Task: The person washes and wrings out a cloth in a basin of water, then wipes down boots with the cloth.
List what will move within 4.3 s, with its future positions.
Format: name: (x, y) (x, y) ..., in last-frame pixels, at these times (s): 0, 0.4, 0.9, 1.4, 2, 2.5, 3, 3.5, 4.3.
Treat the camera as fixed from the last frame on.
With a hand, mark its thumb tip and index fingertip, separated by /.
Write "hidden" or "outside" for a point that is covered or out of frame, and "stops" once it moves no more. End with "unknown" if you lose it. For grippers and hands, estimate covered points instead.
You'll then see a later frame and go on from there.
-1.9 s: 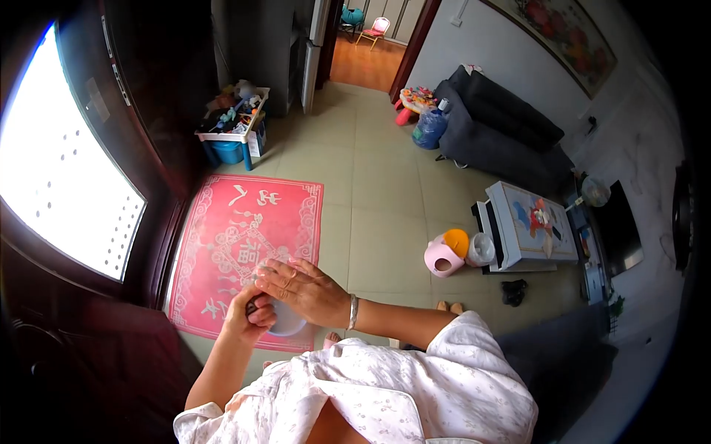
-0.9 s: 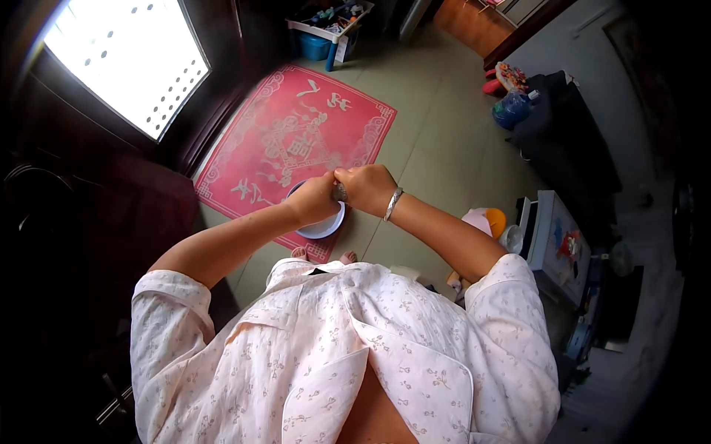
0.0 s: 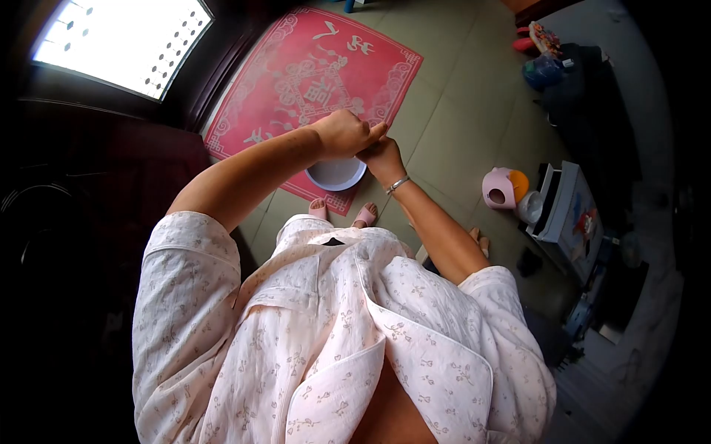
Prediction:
gray-brown cloth: hidden hidden (341, 139) (341, 148) (510, 167) (556, 189) (581, 204) (590, 250) (589, 289)
left hand: (356, 142)/(381, 121) (351, 146)/(370, 129) (332, 144)/(348, 126) (347, 161)/(337, 141) (512, 169)/(511, 157) (560, 175)/(563, 176) (589, 186)/(592, 192) (597, 239)/(593, 242) (597, 277)/(593, 280)
right hand: (352, 145)/(359, 143) (342, 150)/(347, 148) (327, 153)/(332, 138) (353, 145)/(359, 142) (514, 169)/(523, 155) (562, 195)/(565, 188) (586, 207)/(581, 206) (591, 255)/(590, 260) (588, 299)/(588, 302)

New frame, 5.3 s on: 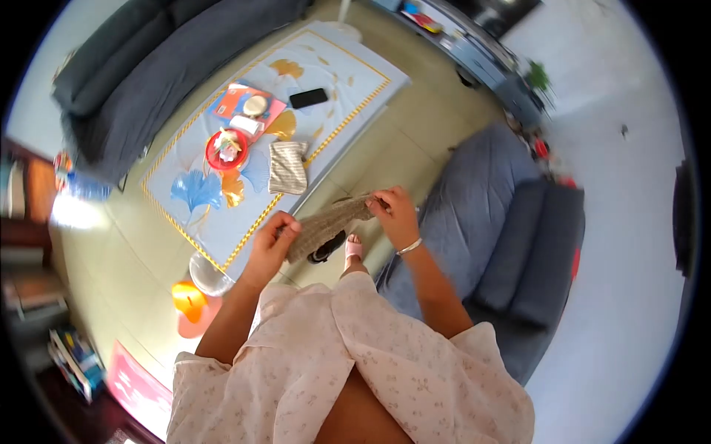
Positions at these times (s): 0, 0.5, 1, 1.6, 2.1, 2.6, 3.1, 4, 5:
gray-brown cloth: (328, 224) (356, 203) (338, 234) (388, 252) (368, 236) (355, 225) (377, 243) (393, 286) (393, 288)
black lace-up boot: (329, 248) (329, 248) (329, 248) (329, 248) (329, 248) (326, 247) (326, 261) (355, 279) (366, 283)
left hand: (297, 225)/(298, 229) (384, 210)/(382, 199) (297, 255)/(297, 252) (335, 280)/(332, 276) (332, 255)/(324, 254) (325, 253)/(323, 253) (333, 275)/(329, 274) (364, 288)/(361, 286) (365, 288)/(363, 287)
right hand: (369, 205)/(371, 198) (354, 195)/(338, 194) (327, 255)/(315, 243) (381, 266)/(367, 259) (360, 252)/(359, 244) (343, 232)/(342, 228) (359, 237)/(354, 239) (371, 284)/(369, 280) (373, 287)/(372, 285)

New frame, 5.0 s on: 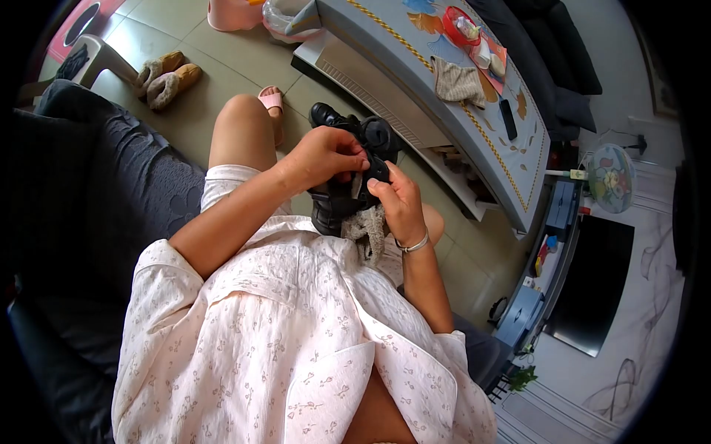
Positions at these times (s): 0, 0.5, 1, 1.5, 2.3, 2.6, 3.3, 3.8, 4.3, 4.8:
gray-brown cloth: (367, 228) (368, 227) (367, 228) (368, 228) (376, 206) (377, 220) (363, 224) (366, 225) (369, 226) (364, 229)
black lace-up boot: (355, 175) (357, 172) (358, 169) (357, 166) (344, 133) (356, 152) (338, 164) (353, 160) (358, 164) (362, 166)
left hand: (367, 161)/(363, 161) (366, 163)/(362, 161) (365, 156)/(356, 157) (363, 161)/(360, 159) (317, 147)/(317, 144) (326, 169)/(333, 160) (325, 176)/(329, 169) (325, 184)/(339, 174) (322, 179)/(307, 175) (337, 151)/(320, 139)
right hand: (372, 177)/(370, 179) (374, 177)/(372, 180) (372, 179)/(374, 181) (373, 175)/(375, 179) (381, 159)/(400, 143) (357, 187)/(361, 154) (348, 189)/(367, 179) (360, 189)/(375, 180) (364, 191)/(375, 181) (357, 194)/(369, 186)

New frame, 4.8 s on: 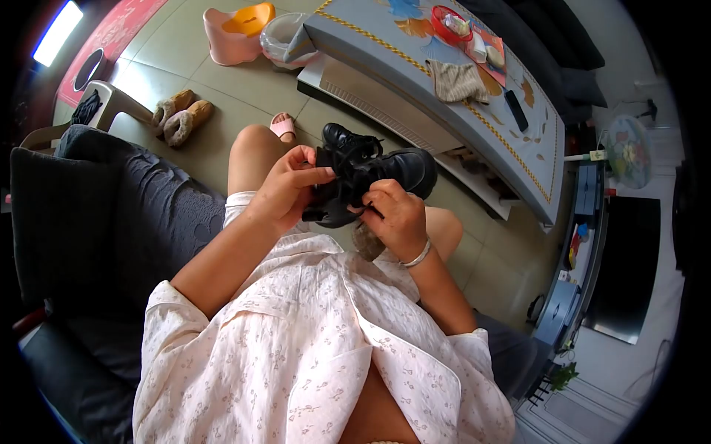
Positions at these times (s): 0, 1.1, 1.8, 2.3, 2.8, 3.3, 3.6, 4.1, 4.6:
gray-brown cloth: (368, 240) (355, 222) (390, 214) (335, 245) (388, 232) (404, 109) (416, 108) (437, 173) (379, 218)
black lace-up boot: (364, 180) (365, 163) (341, 146) (324, 134) (329, 133) (356, 189) (354, 188) (360, 167) (339, 164)
left hand: (332, 169)/(315, 159) (334, 192)/(340, 190) unknown
right hand: (359, 207)/(368, 198) (362, 183)/(367, 166) (332, 228)/(328, 200) (320, 243)/(323, 213) (421, 204)/(421, 188) (390, 144)/(378, 123) (392, 136)/(388, 120) (452, 150)/(455, 130) (386, 185)/(382, 172)

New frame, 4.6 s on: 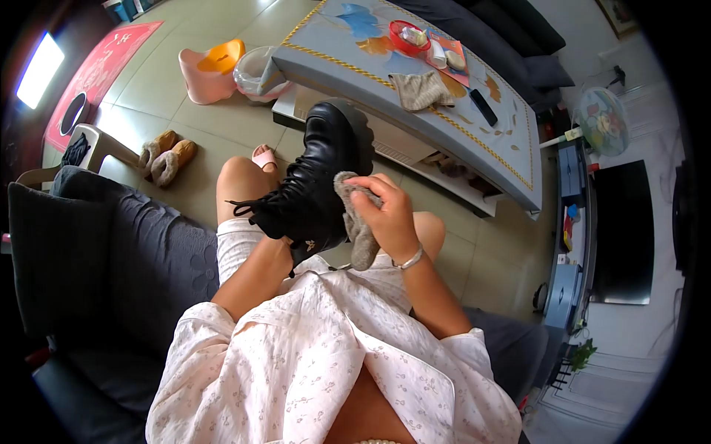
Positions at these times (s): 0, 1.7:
gray-brown cloth: (358, 220) (378, 195)
black lace-up boot: (317, 180) (340, 175)
left hand: (309, 163)/(330, 162) (353, 180)/(360, 164)
right hand: (359, 189)/(354, 178) (369, 184)/(375, 171)

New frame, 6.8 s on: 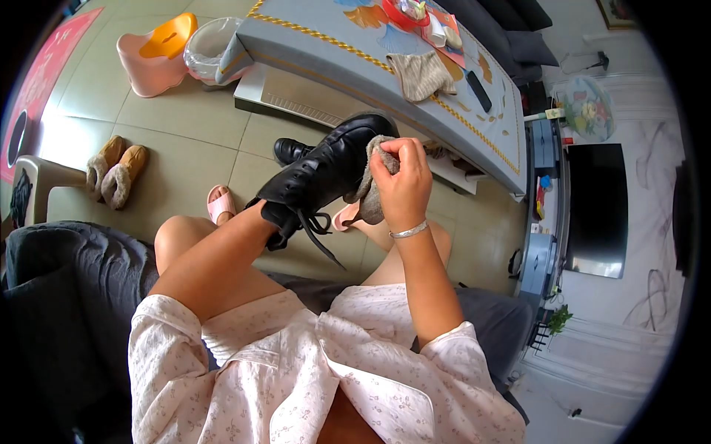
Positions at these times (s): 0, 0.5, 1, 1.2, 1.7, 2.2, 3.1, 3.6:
gray-brown cloth: (372, 181) (370, 175) (347, 181) (346, 178) (372, 172) (354, 181) (323, 199) (344, 149)
black lace-up boot: hidden hidden (315, 159) (315, 160) (318, 168) (308, 175) (293, 131) (288, 133)
right hand: (378, 151)/(389, 148) (375, 150)/(385, 146) (351, 152)/(362, 151) (354, 145)/(366, 146) (380, 138)/(391, 135) (349, 148)/(352, 141) (319, 191)/(325, 176) (353, 124)/(368, 95)

